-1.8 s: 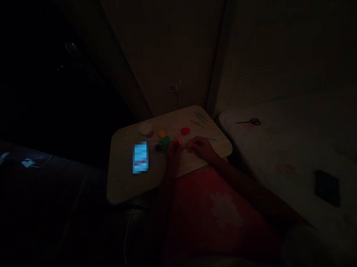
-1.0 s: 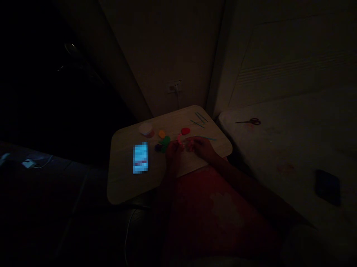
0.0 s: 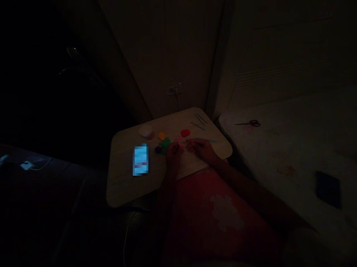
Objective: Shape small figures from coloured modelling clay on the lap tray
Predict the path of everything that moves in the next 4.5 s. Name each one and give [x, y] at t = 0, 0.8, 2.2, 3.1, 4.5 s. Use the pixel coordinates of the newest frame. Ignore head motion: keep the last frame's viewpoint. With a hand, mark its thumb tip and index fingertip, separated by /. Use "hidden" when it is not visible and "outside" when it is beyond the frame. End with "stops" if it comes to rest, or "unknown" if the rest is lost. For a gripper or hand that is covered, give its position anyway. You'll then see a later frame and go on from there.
right hand: [190, 143]/[186, 143] [192, 141]/[194, 151] [190, 143]/[189, 146] stops

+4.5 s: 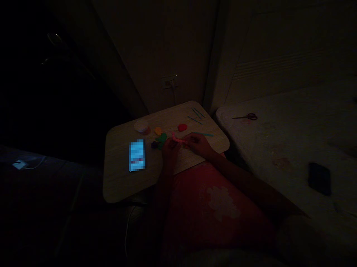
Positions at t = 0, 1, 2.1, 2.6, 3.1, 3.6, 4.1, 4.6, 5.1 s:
pink modelling clay: [177, 139] [183, 137] [188, 139] [186, 140] [188, 142] [186, 143] [183, 142] stops
left hand: [183, 142]/[178, 142] [186, 144]/[179, 138] [187, 145]/[184, 142] [184, 142]/[183, 146] [181, 143]/[182, 149] [178, 141]/[177, 148] [179, 141]/[178, 148] [178, 140]/[181, 149] [182, 141]/[183, 140]
right hand: [184, 142]/[184, 142] [184, 143]/[186, 140] [188, 138]/[189, 137] [189, 134]/[190, 139] [191, 135]/[191, 134] [191, 136]/[184, 143] [185, 141]/[184, 145] [184, 143]/[184, 146] [186, 140]/[186, 147]

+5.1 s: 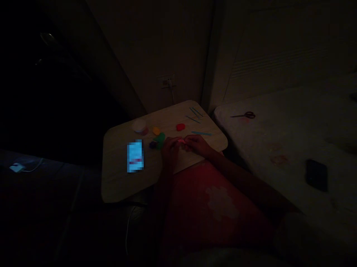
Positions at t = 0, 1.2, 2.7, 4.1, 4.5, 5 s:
left hand: [180, 141]/[181, 140] [179, 140]/[179, 141] [181, 142]/[180, 142] [178, 140]/[177, 139] [186, 142]/[180, 142] [187, 144]/[187, 147]
right hand: [184, 140]/[185, 147] [183, 143]/[183, 143] [184, 141]/[186, 145] [198, 128]/[198, 133] [189, 142]/[186, 141] [187, 144]/[184, 146]

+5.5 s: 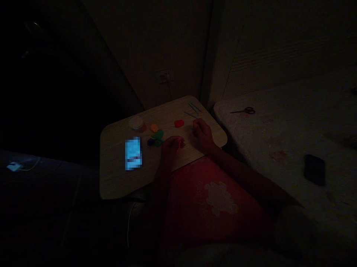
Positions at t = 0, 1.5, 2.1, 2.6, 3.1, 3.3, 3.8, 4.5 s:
left hand: [181, 138]/[181, 141] [183, 140]/[179, 139] [183, 140]/[182, 141] [183, 140]/[183, 140] [180, 140]/[178, 142] [180, 141]/[177, 145] [176, 137]/[176, 134] [175, 139]/[179, 137]
right hand: [194, 124]/[194, 129] [182, 138]/[184, 139] [182, 140]/[186, 141] [181, 141]/[185, 141] [184, 136]/[186, 138] stops

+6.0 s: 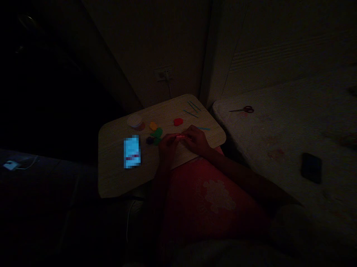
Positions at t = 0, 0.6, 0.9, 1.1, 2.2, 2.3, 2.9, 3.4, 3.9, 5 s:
pink modelling clay: [179, 137] [180, 137] [180, 138] [180, 137] [174, 142] [174, 141] stops
left hand: [180, 137]/[179, 136] [182, 137]/[180, 138] [181, 137]/[178, 136] [183, 138]/[179, 136] [175, 135]/[175, 137] [176, 135]/[176, 137] [177, 136]/[179, 136] [173, 133]/[178, 134] [173, 133]/[174, 137] [178, 136]/[176, 137]
right hand: [180, 138]/[180, 138] [181, 138]/[180, 138] [180, 138]/[181, 139] [180, 138]/[181, 138] [183, 134]/[189, 141] [184, 132]/[191, 141] [186, 132]/[183, 134] [185, 133]/[181, 133] [184, 136]/[181, 137] [186, 131]/[186, 134]

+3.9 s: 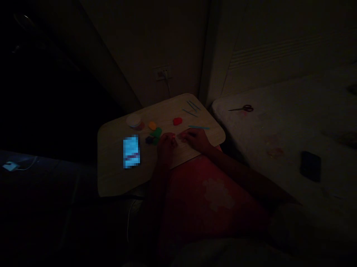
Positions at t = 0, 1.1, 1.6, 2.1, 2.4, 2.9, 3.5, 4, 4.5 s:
right hand: [183, 135]/[181, 137] [185, 131]/[185, 134] [183, 135]/[183, 136] [184, 134]/[183, 137] [184, 132]/[188, 140] [183, 134]/[184, 136] [181, 137]/[184, 140] [188, 129]/[191, 136] [184, 133]/[181, 136]

